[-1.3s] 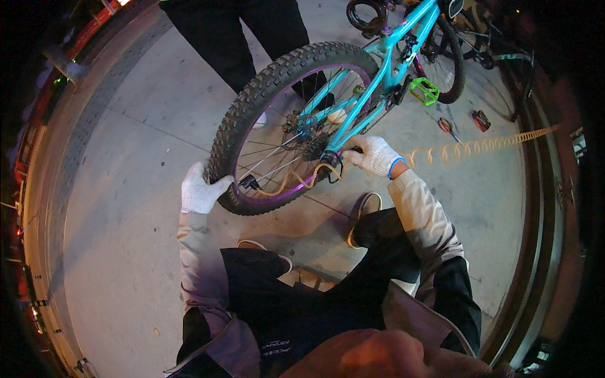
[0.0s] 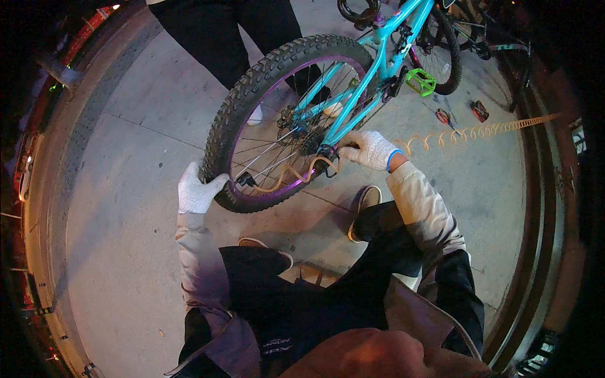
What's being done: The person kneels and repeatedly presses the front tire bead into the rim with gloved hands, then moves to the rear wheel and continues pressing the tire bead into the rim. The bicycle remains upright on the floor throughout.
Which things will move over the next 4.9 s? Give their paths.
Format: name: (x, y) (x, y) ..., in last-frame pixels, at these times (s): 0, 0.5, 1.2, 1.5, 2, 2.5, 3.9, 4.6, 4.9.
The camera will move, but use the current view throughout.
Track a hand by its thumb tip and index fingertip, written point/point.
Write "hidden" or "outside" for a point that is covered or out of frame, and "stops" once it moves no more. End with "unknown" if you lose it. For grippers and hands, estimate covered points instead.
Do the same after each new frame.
right hand: (342, 152)/(344, 146) (343, 151)/(344, 146) (343, 151)/(345, 147) (343, 152)/(344, 146) (343, 152)/(344, 147) (342, 152)/(343, 146) (332, 151)/(326, 144) stops

